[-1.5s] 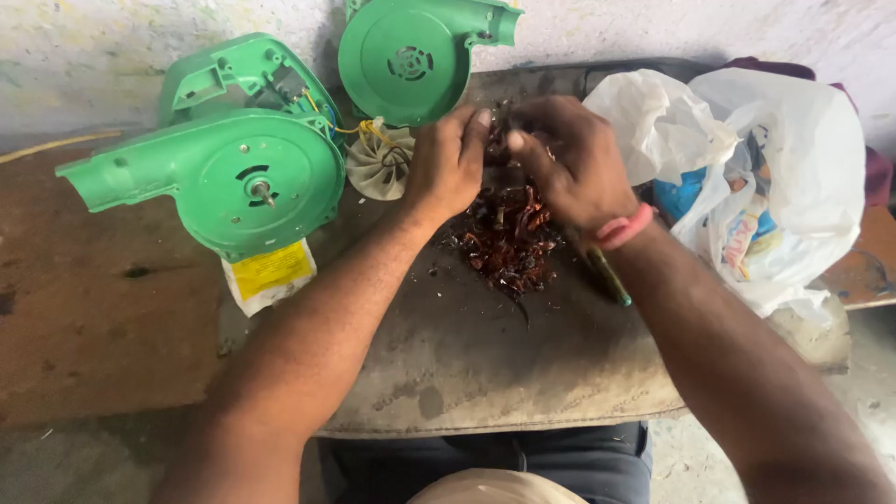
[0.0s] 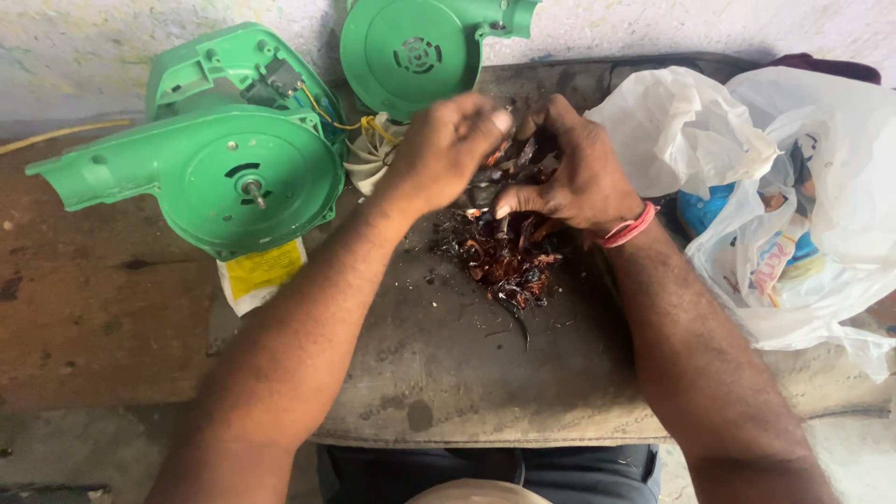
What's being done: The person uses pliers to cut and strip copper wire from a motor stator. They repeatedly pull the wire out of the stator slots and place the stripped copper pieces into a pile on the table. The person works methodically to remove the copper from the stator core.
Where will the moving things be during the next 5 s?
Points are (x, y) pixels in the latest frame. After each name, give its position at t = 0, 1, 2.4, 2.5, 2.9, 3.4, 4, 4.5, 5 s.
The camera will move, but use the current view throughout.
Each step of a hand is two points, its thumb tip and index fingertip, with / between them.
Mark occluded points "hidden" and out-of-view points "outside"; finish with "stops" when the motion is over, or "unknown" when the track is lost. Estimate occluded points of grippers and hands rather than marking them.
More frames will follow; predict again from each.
green-handled cutting pliers: (602, 258) (602, 258) (602, 258) (602, 258) (602, 258) (602, 258) (580, 252) (567, 258) (600, 224)
left hand: (504, 122)/(503, 127) (491, 132)/(490, 120) (487, 129)/(503, 114) (491, 126)/(507, 113) (488, 138)/(505, 124) (486, 123)/(497, 81) (479, 130)/(493, 99) (487, 151)/(498, 117) (490, 149)/(501, 113)
right hand: (498, 218)/(524, 131) (494, 204)/(524, 158) (535, 167)/(529, 156) (533, 159)/(532, 156) (527, 162)/(538, 154) (527, 143)/(551, 99) (596, 265)/(618, 250) (600, 300)/(591, 282) (626, 235)/(602, 214)

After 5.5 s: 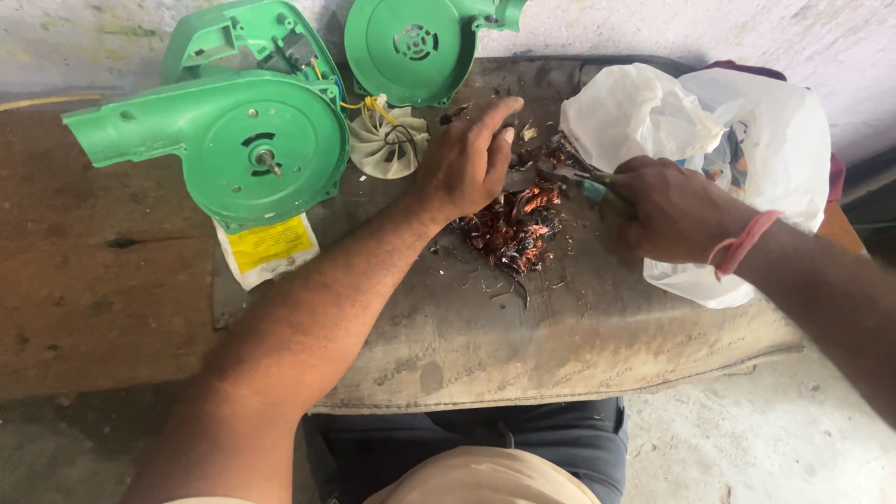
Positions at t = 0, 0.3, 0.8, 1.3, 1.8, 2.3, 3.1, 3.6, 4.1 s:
motor stator with copper windings: (514, 164) (523, 166) (516, 162) (515, 157) (513, 157) (503, 141) (501, 141) (502, 149) (520, 143)
green-handled cutting pliers: (594, 186) (587, 179) (571, 182) (572, 176) (566, 178) (583, 150) (624, 212) (556, 146) (571, 131)
left hand: (507, 132)/(517, 98) (513, 139)/(525, 108) (506, 121)/(513, 119) (504, 119)/(514, 110) (498, 118)/(509, 105) (490, 101)/(495, 90) (495, 97)/(493, 102) (499, 101)/(501, 101) (517, 114)/(520, 80)
right hand: (619, 212)/(613, 208) (621, 209)/(629, 215) (576, 217)/(601, 219) (610, 207)/(604, 210) (575, 217)/(588, 209) (561, 194)/(571, 188) (643, 243)/(644, 214) (517, 191)/(539, 159) (532, 156)/(541, 128)

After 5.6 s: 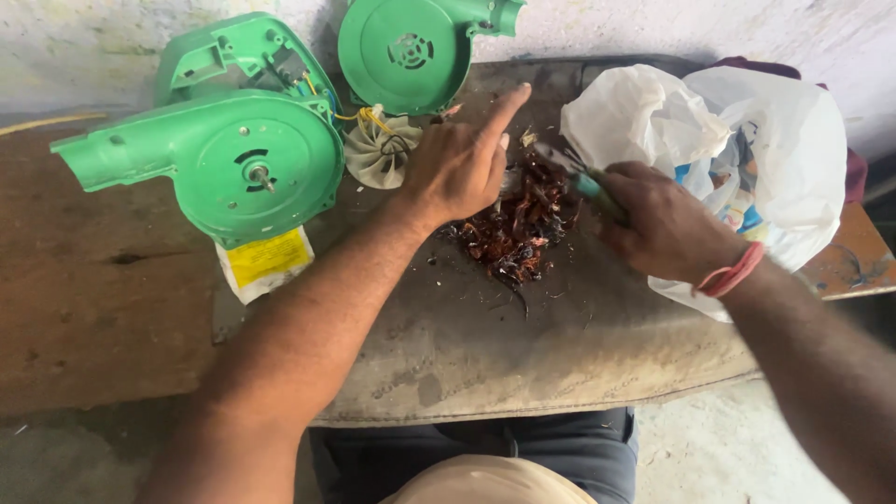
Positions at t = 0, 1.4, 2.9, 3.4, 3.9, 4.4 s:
motor stator with copper windings: (507, 165) (488, 145) (488, 141) (496, 138) (495, 153) (505, 154)
green-handled cutting pliers: (587, 181) (534, 164) (583, 179) hidden hidden hidden
left hand: (501, 139)/(515, 83) (492, 93)/(489, 105) (485, 83)/(492, 72) (494, 95)/(485, 78) (495, 150)/(487, 135) (499, 132)/(500, 124)
right hand: (598, 219)/(587, 192) (546, 194)/(555, 169) (566, 192)/(585, 165) (483, 178)/(493, 97) (486, 201)/(492, 92) (492, 199)/(492, 98)

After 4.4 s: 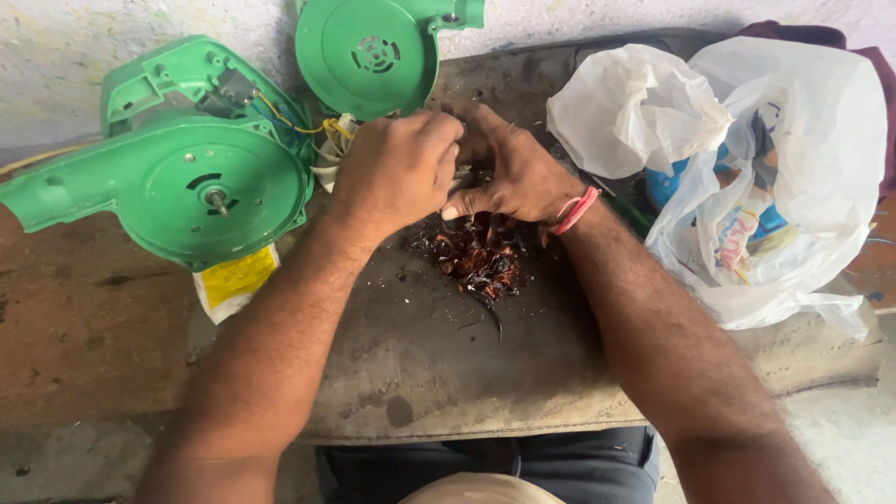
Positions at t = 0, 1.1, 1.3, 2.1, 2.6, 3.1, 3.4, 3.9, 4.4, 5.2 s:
motor stator with copper windings: (466, 165) (470, 163) (470, 162) (465, 167) (454, 166) (449, 155) (443, 153) (442, 158) (451, 156) (441, 152)
left hand: (456, 142)/(457, 133) (470, 142)/(450, 135) (467, 130)/(449, 132) (479, 132)/(457, 118) (494, 54)/(473, 76) (397, 18)/(406, 36) (391, 19)/(413, 43) (455, 135)/(431, 121) (457, 127)/(409, 111) (457, 123)/(423, 94)
right hand: (450, 217)/(452, 103) (441, 215)/(441, 122) (445, 207)/(446, 109) (445, 203)/(444, 106) (446, 198)/(453, 107) (450, 186)/(453, 103) (450, 179)/(455, 102) (447, 190)/(452, 111) (444, 188)/(446, 108) (446, 175)/(454, 102)

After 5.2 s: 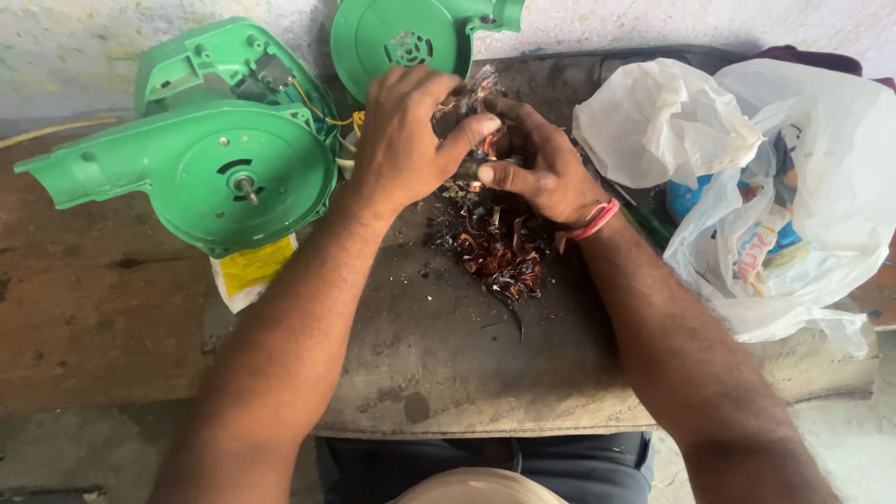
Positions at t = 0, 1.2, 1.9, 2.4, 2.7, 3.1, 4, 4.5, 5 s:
motor stator with copper windings: (476, 151) (481, 144) (471, 147) (474, 157) (490, 163) (500, 168) (504, 177) (503, 172) (500, 152)
green-handled cutting pliers: hidden (591, 214) (594, 208) (614, 198) (579, 205) (560, 208) (546, 211) (536, 211) (533, 198)
left hand: (497, 123)/(462, 91) (491, 107)/(483, 110) (471, 95)/(462, 115) (480, 111)/(473, 123) (502, 141)/(496, 130) (511, 154)/(509, 118) (523, 167)/(500, 146) (516, 144)/(495, 147) (505, 95)/(496, 117)
right hand: (482, 174)/(488, 102) (598, 78)/(595, 72) (601, 249)/(620, 217) (616, 263)/(594, 242) (612, 255)/(590, 242) (618, 248)/(610, 248) (601, 247)/(570, 235) (585, 256)/(580, 252) (525, 250)/(543, 238)

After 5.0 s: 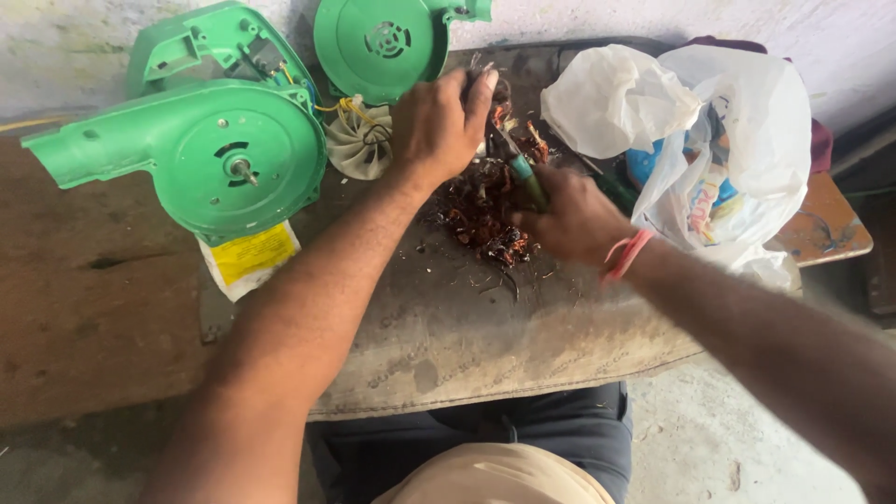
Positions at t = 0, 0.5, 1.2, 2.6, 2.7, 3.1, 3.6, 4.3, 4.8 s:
motor stator with copper windings: (484, 132) (487, 139) (448, 110) (462, 118) (469, 114) (481, 118) (485, 125) (482, 148) (483, 151)
green-handled cutting pliers: (521, 167) (534, 166) (585, 179) (550, 114) (544, 117) (546, 115) (551, 112) (565, 135) (553, 177)
left hand: (489, 78)/(479, 101) (503, 98)/(484, 119) (435, 45)/(440, 88) (479, 107)/(447, 73) (487, 106)/(445, 61) (490, 102)/(426, 68) (490, 105)/(453, 59) (494, 109)/(488, 66) (490, 108)/(486, 70)
right hand: (514, 216)/(528, 206) (574, 202)/(563, 202) (605, 212)/(609, 199) (532, 146)/(548, 134) (530, 147)/(544, 128) (529, 147)/(545, 131) (533, 144)/(546, 131) (556, 172)/(558, 156) (589, 217)/(593, 218)

